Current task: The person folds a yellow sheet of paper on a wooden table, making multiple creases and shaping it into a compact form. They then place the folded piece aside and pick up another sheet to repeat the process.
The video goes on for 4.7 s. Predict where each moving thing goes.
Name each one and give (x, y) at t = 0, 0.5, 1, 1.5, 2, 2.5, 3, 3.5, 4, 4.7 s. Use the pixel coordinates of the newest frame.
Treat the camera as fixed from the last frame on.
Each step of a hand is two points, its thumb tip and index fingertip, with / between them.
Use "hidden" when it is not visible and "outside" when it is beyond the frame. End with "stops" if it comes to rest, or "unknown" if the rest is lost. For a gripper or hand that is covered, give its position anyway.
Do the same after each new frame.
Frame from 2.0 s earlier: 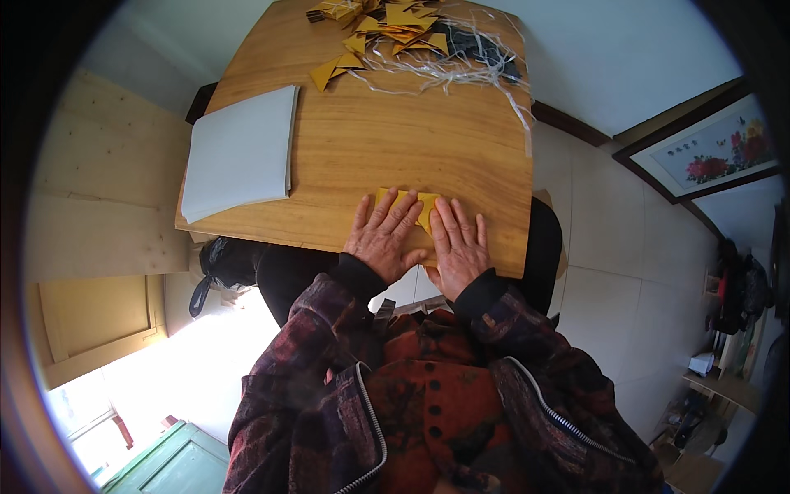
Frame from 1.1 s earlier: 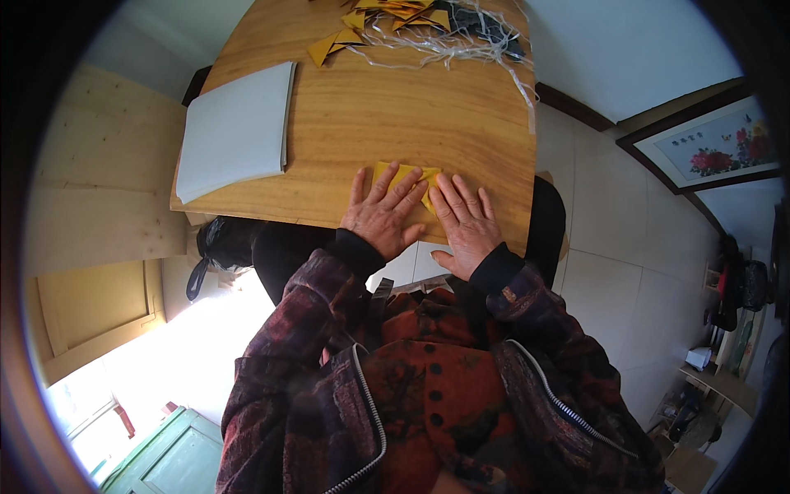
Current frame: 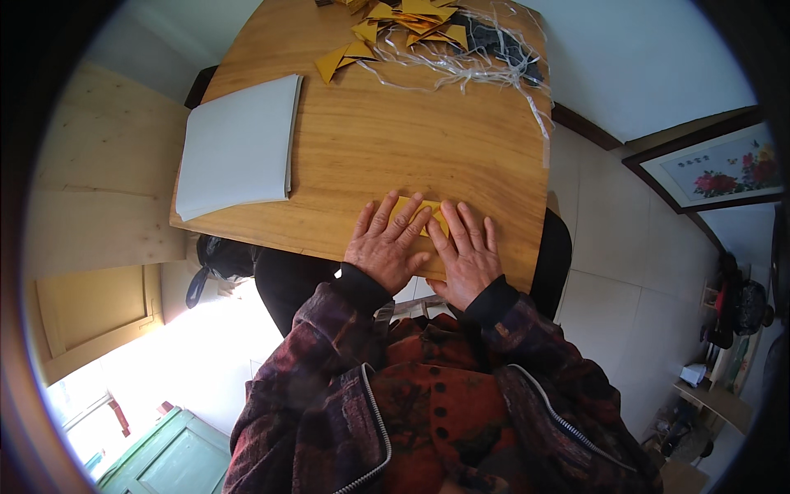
small folded gold paper piece: (420, 216) (418, 213) (415, 203) (413, 199) (412, 200) (404, 194) (405, 202) (419, 207) (429, 227) (361, 45)
left hand: (421, 256)/(425, 209) (423, 254)/(423, 206) (430, 253)/(422, 199) (426, 244)/(420, 195) (425, 244)/(419, 194) (378, 251)/(366, 213) (401, 257)/(384, 209) (396, 256)/(400, 224) (394, 253)/(399, 243) (286, 181)/(262, 150)
right hand: (431, 282)/(430, 221) (433, 278)/(431, 219) (436, 279)/(437, 225) (444, 305)/(444, 257) (429, 236)/(431, 195) (412, 247)/(423, 195) (407, 256)/(420, 202) (457, 246)/(467, 215) (468, 251)/(484, 219) (469, 256)/(482, 224)

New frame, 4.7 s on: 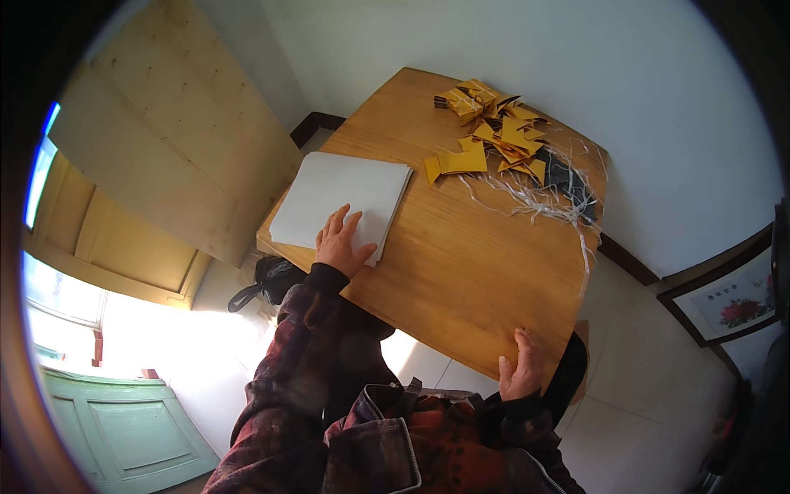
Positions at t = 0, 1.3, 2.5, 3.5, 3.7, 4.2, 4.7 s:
gold foil sheet with white back: (342, 204) (341, 201) (342, 199) (476, 291) (498, 310) (496, 322) (498, 323)
left hand: (372, 249)/(361, 215) (354, 240)/(353, 235) (361, 242)/(352, 242) (484, 349)/(483, 346) (497, 385)/(508, 369) (415, 344)/(428, 334) (430, 296)/(427, 300)
right hand: (501, 356)/(518, 333) (505, 349)/(518, 329) (505, 350)/(518, 329) (508, 359)/(520, 332) (515, 367)/(514, 352) (526, 368)/(527, 366) (540, 347)/(541, 348)

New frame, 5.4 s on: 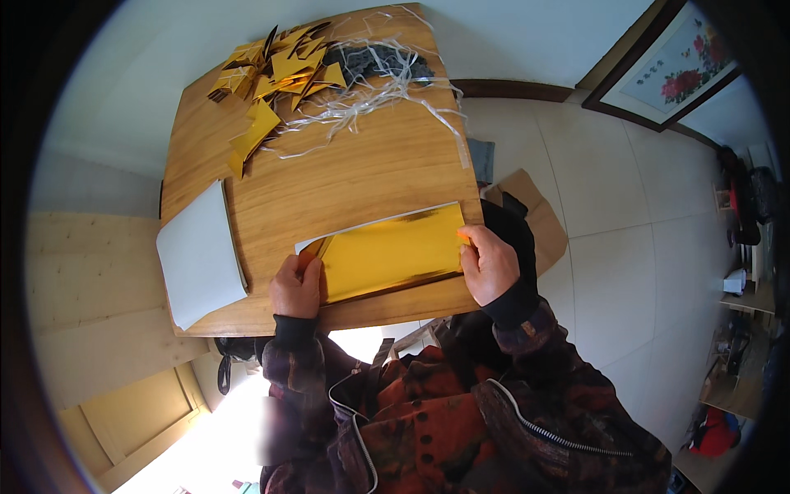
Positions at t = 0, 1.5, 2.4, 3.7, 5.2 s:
left hand: (315, 259)/(311, 265) (313, 260)/(308, 273) (322, 254)/(311, 264) (416, 294)/(392, 248) (391, 295)/(362, 246)
right hand: (465, 246)/(463, 231) (469, 250)/(462, 221) (460, 239)/(463, 216) (446, 240)/(462, 207) (451, 258)/(461, 217)

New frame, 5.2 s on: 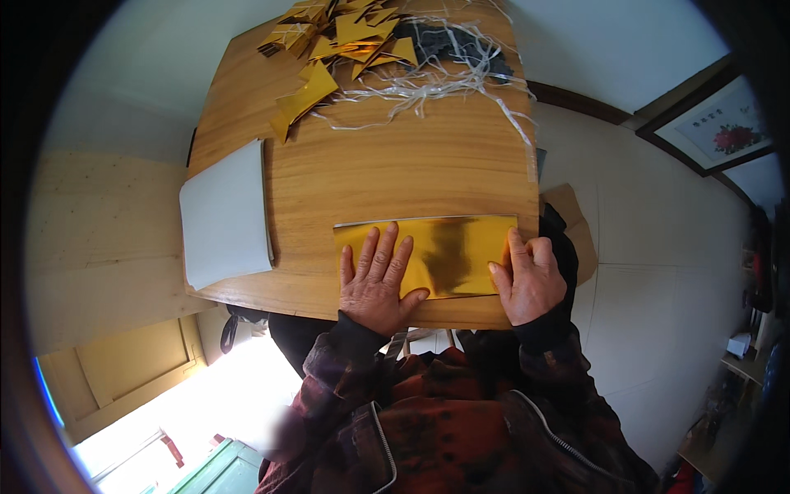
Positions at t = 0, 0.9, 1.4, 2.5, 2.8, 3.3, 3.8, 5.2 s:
left hand: (425, 293)/(406, 238) (468, 300)/(460, 246) (468, 300)/(459, 245) (384, 269)/(365, 217) (385, 269)/(366, 217) (388, 273)/(373, 225) stops
right hand: (495, 268)/(514, 230) (489, 269)/(510, 232) (489, 270)/(510, 232) (489, 270)/(512, 233) (489, 269)/(511, 234) (494, 268)/(518, 247) (501, 269)/(523, 271) (508, 268)/(524, 275)

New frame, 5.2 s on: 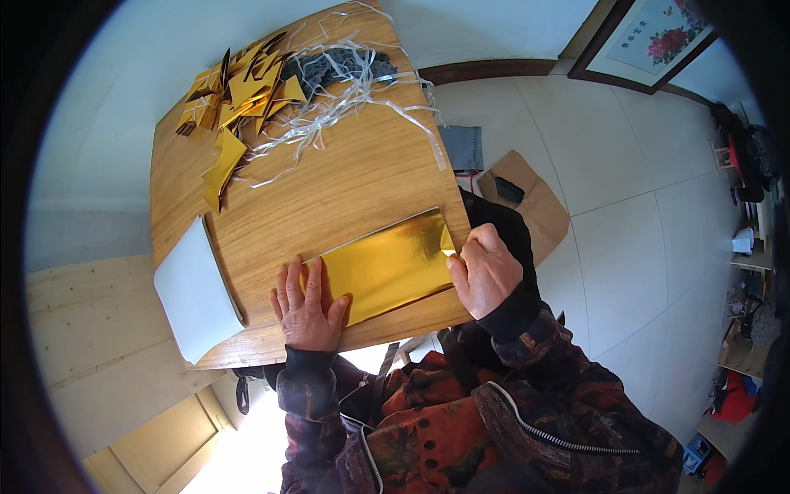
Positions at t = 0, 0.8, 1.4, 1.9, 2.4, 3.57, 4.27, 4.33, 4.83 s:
right hand: (454, 261)/(471, 263) (454, 261)/(461, 247) (456, 258)/(446, 227) (452, 245)/(437, 219) (460, 253)/(435, 227) (374, 297)/(360, 265) (342, 328)/(342, 273) (355, 327)/(359, 269) (420, 326)/(435, 265)

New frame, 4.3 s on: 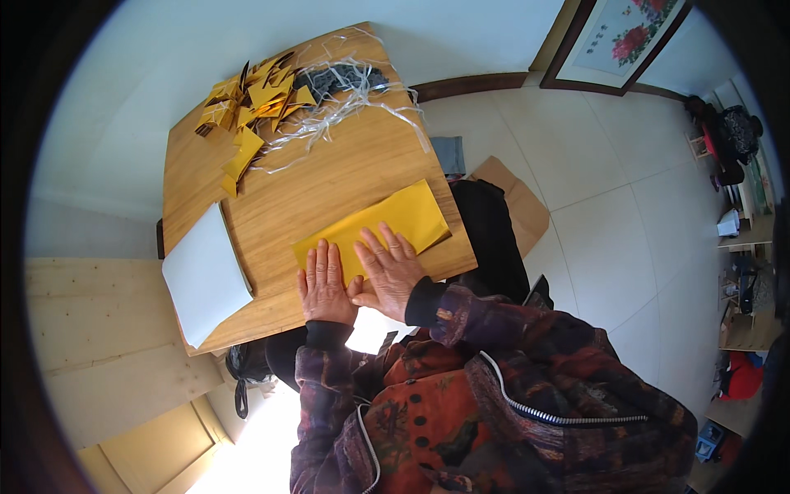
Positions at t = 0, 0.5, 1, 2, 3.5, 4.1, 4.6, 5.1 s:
gold foil sheet with white back: (372, 237) (369, 236) (370, 233) (370, 239) (368, 235) (366, 250) (360, 262) (356, 262)
left hand: (356, 278)/(330, 245) (354, 280)/(327, 247) (349, 277)/(325, 245) (358, 277)/(331, 244) (380, 296)/(352, 255) (363, 298)/(331, 259) (405, 290)/(404, 258) (396, 289)/(396, 275)
right hand: (356, 299)/(360, 244) (416, 295)/(426, 237) (355, 292)/(349, 243) (374, 262)/(357, 230) (395, 240)/(391, 193) (424, 237)/(412, 213) (453, 242)/(437, 226) (442, 239)/(437, 232)

